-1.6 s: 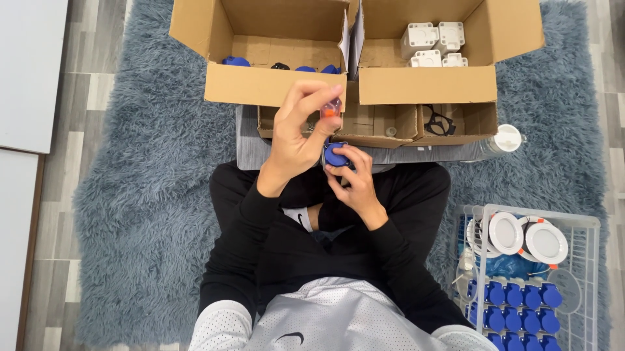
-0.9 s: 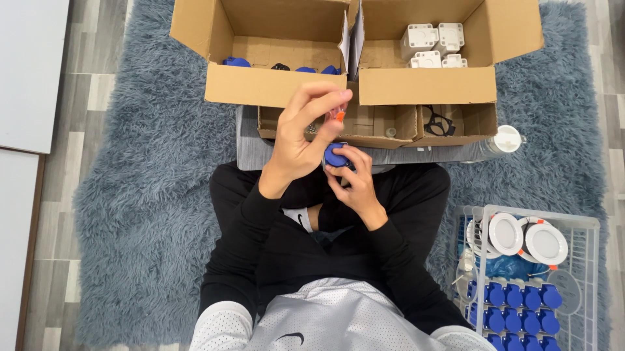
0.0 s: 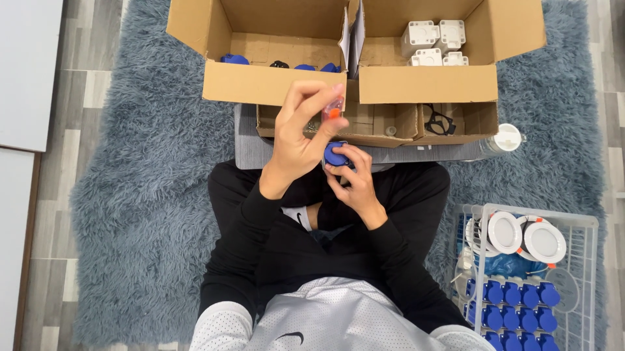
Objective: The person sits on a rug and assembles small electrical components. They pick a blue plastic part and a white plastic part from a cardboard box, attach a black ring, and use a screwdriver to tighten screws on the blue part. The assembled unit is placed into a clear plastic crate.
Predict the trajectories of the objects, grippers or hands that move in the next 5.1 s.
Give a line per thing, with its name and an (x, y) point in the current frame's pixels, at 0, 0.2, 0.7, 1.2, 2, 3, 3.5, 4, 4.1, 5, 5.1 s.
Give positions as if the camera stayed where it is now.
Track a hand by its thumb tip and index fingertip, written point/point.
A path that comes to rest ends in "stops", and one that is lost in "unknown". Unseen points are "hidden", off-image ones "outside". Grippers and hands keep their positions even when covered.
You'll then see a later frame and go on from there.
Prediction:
orange-handled screwdriver: (332, 114) (334, 120) (334, 114) (334, 113) (334, 111) (332, 105) (330, 110) (329, 116) (327, 115) (321, 108) (323, 108)
left hand: (344, 122)/(342, 87) (328, 114)/(344, 85) (336, 115)/(346, 84) (347, 120)/(347, 83) (334, 111)/(348, 82) (346, 116)/(339, 84) (327, 108)/(329, 79) (326, 111)/(332, 84) (349, 126)/(330, 86) (324, 113)/(320, 80) (325, 115)/(320, 80)

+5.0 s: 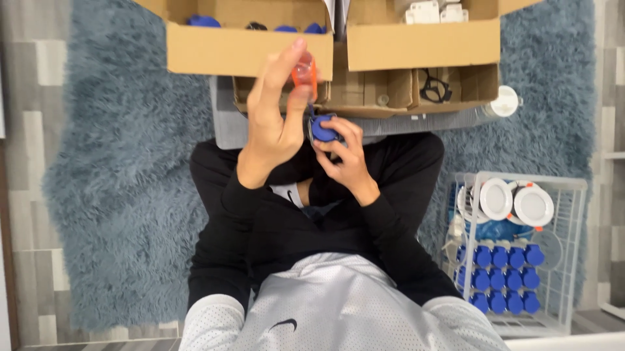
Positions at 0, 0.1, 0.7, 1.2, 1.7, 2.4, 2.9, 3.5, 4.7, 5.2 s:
orange-handled screwdriver: (307, 80) (309, 78) (298, 126) (327, 227) (307, 213) (280, 193) stops
white socket box with blue cap: (323, 129) (323, 130) (329, 132) (333, 135) (341, 178) (326, 202) (331, 201) (334, 199) (334, 196) (329, 199)
left hand: (311, 85)/(304, 46) (312, 88)/(304, 45) (303, 151)/(279, 102) (320, 233)/(333, 237) (321, 257)/(330, 258) (323, 201)/(323, 177) (325, 202)/(328, 182) (321, 193)/(327, 178) (334, 217)/(328, 179) (322, 199)/(326, 180)
right hand: (316, 147)/(319, 147) (316, 148)/(319, 147) (320, 151)/(321, 144) (316, 140)/(345, 115) (342, 188)/(353, 155) (328, 221)/(330, 182) (334, 215)/(334, 183) (333, 213)/(335, 179) (347, 188)/(338, 174) (338, 211)/(335, 178)

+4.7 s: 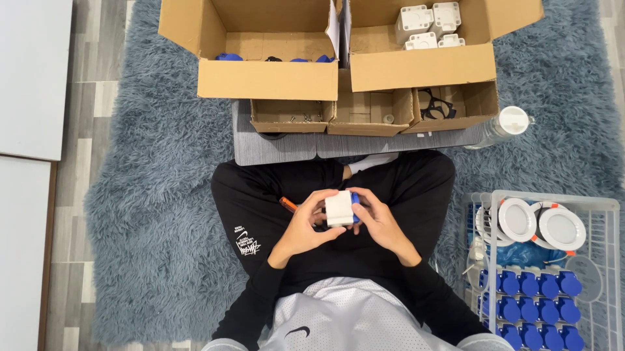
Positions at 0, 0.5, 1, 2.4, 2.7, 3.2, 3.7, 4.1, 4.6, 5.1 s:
orange-handled screwdriver: (290, 206) (290, 206) (290, 206) (290, 206) (290, 206) (290, 206) (300, 215) (337, 232) (410, 265) (468, 310)
white socket box with blue cap: (341, 209) (336, 211) (348, 212) (403, 224) (551, 274) outside (515, 335) stops
left hand: (343, 231)/(337, 194) (331, 213)/(335, 195) (339, 224)/(334, 188) (390, 244)/(391, 209) (380, 231)/(381, 211) (339, 254)/(348, 248) (332, 239)/(335, 237) (360, 249)/(368, 253) (330, 239)/(329, 213) (337, 158)/(334, 149)
right hand: (356, 203)/(347, 189) (346, 224)/(342, 192) (351, 224)/(353, 196) (405, 228)/(411, 198) (536, 281)/(556, 266) outside/(522, 339) (539, 277)/(547, 271) (384, 255)/(383, 229) (388, 261)/(393, 263) (456, 281)/(450, 280)

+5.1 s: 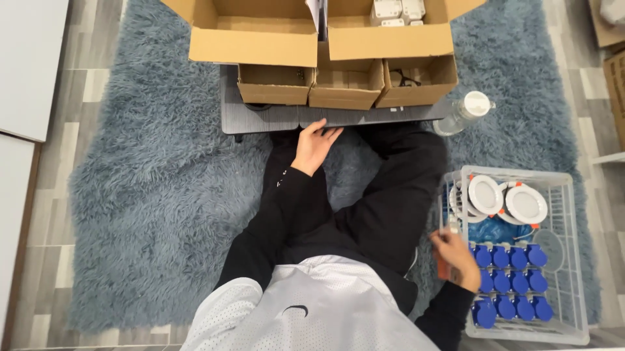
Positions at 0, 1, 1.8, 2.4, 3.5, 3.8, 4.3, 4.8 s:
orange-handled screwdriver: (442, 261) (389, 197) stops
gray lap table with cardboard boxes: (337, 116) (337, 144) (336, 143) (330, 147) (333, 146) (318, 138) stops
blue socket part with black back: hidden (219, 32) (219, 32) (219, 32) hidden hidden (248, 31) (310, 147)
left hand: (324, 120)/(322, 115) (332, 146)/(333, 141) (234, 98)/(238, 101) (228, 112)/(230, 115) (246, 65)/(237, 56) (230, 69)/(225, 66) (252, 39)/(251, 22) (302, 156)/(315, 139)
right hand: (432, 240)/(427, 241) (405, 187)/(409, 189) (447, 123)/(443, 121) (440, 119)/(434, 114) (440, 113)/(440, 112) (470, 81)/(468, 71) (389, 110)/(390, 117) (380, 113)/(398, 117)

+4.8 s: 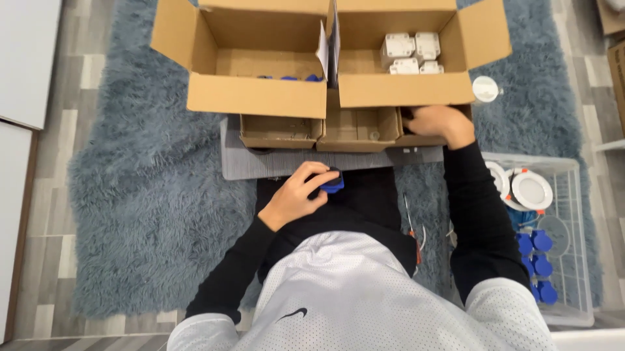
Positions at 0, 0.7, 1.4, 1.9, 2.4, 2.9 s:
blue socket part with black back: (331, 181) (331, 166) (327, 163) (331, 164) (331, 163) (329, 169)
black ring gasket: hidden hidden (411, 125) (342, 174) (334, 160) (330, 163)
left hand: (321, 188)/(336, 174) (326, 181)/(330, 174) (330, 181)/(328, 170) (333, 181)/(335, 184) (324, 166)/(326, 167) (319, 176)/(323, 170)
right hand: (402, 124)/(419, 124) (409, 139)/(407, 130) (428, 127)/(424, 124) (350, 176)/(347, 166) (342, 174)/(342, 170) (339, 177)/(339, 170)

